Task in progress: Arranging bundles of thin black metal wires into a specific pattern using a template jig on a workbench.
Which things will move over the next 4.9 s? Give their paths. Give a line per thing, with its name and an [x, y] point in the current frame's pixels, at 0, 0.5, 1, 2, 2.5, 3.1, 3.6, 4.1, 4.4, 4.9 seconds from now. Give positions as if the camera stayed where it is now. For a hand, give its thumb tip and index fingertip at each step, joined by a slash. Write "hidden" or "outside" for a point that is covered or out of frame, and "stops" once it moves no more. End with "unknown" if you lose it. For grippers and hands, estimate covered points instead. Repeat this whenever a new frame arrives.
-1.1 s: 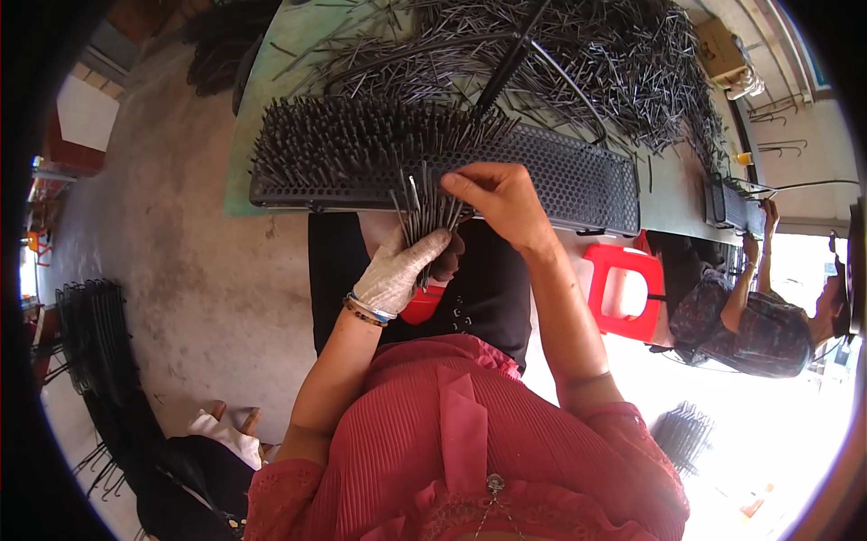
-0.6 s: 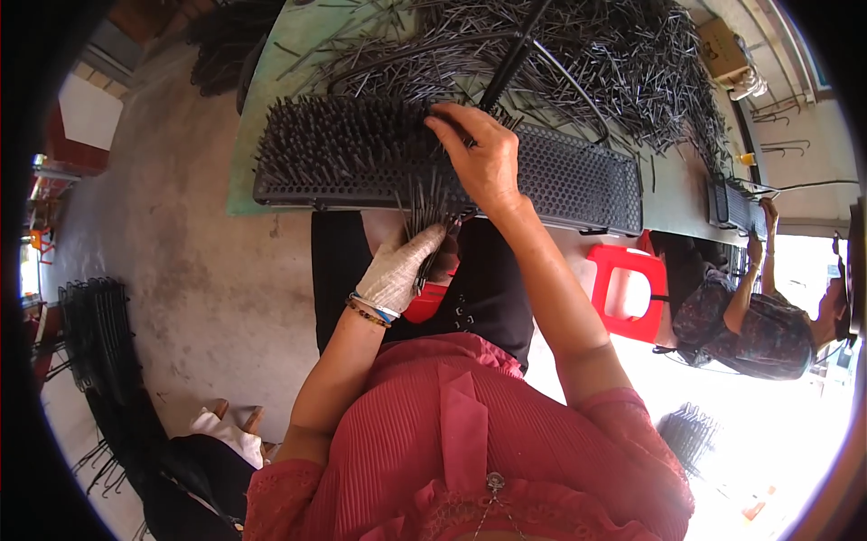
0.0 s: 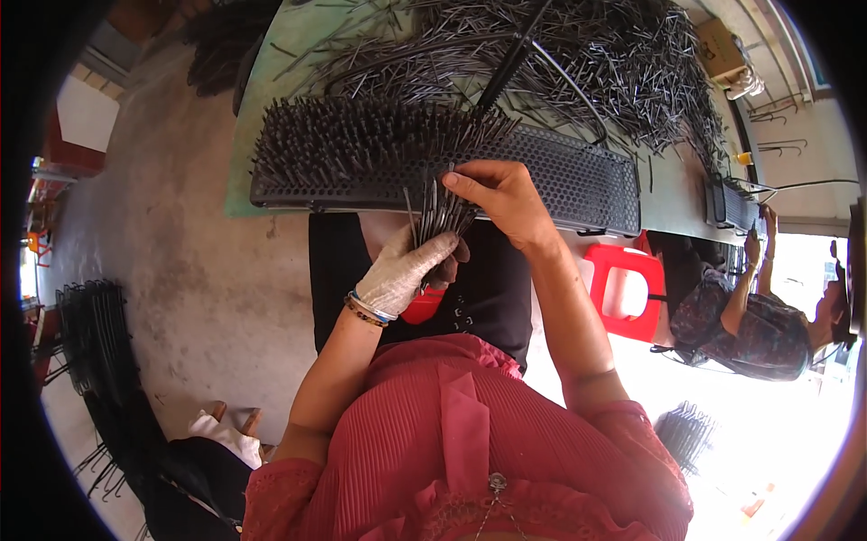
right hand: [448, 179]/[450, 177] [495, 115]/[488, 115] [477, 120]/[478, 110] [474, 125]/[478, 114] [468, 135]/[473, 120] [460, 139]/[462, 117] [455, 139]/[453, 123] [470, 162]/[466, 154] [466, 130]/[468, 115] [452, 141]/[450, 125]

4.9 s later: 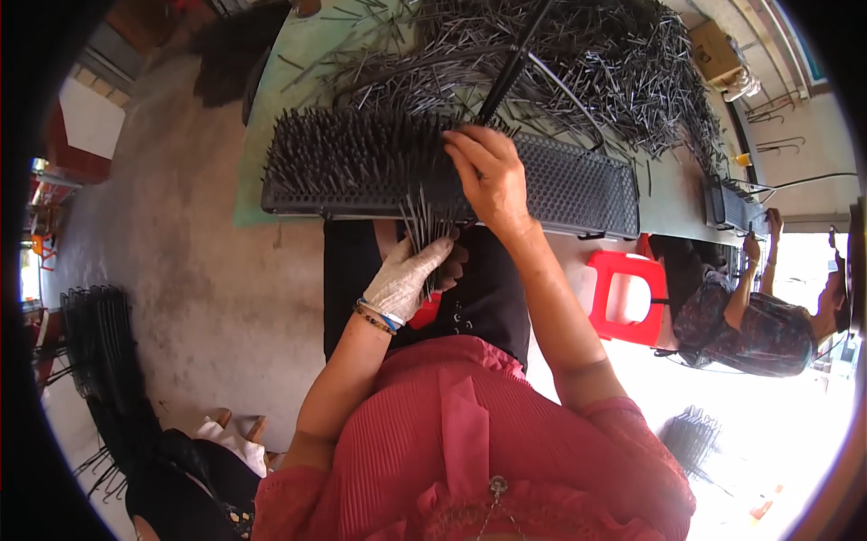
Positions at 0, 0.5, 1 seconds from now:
left hand: [446, 240]/[454, 237] [440, 232]/[451, 232] [426, 231]/[439, 230]
right hand: [455, 151]/[453, 135] [448, 202]/[450, 195] [474, 163]/[465, 158]

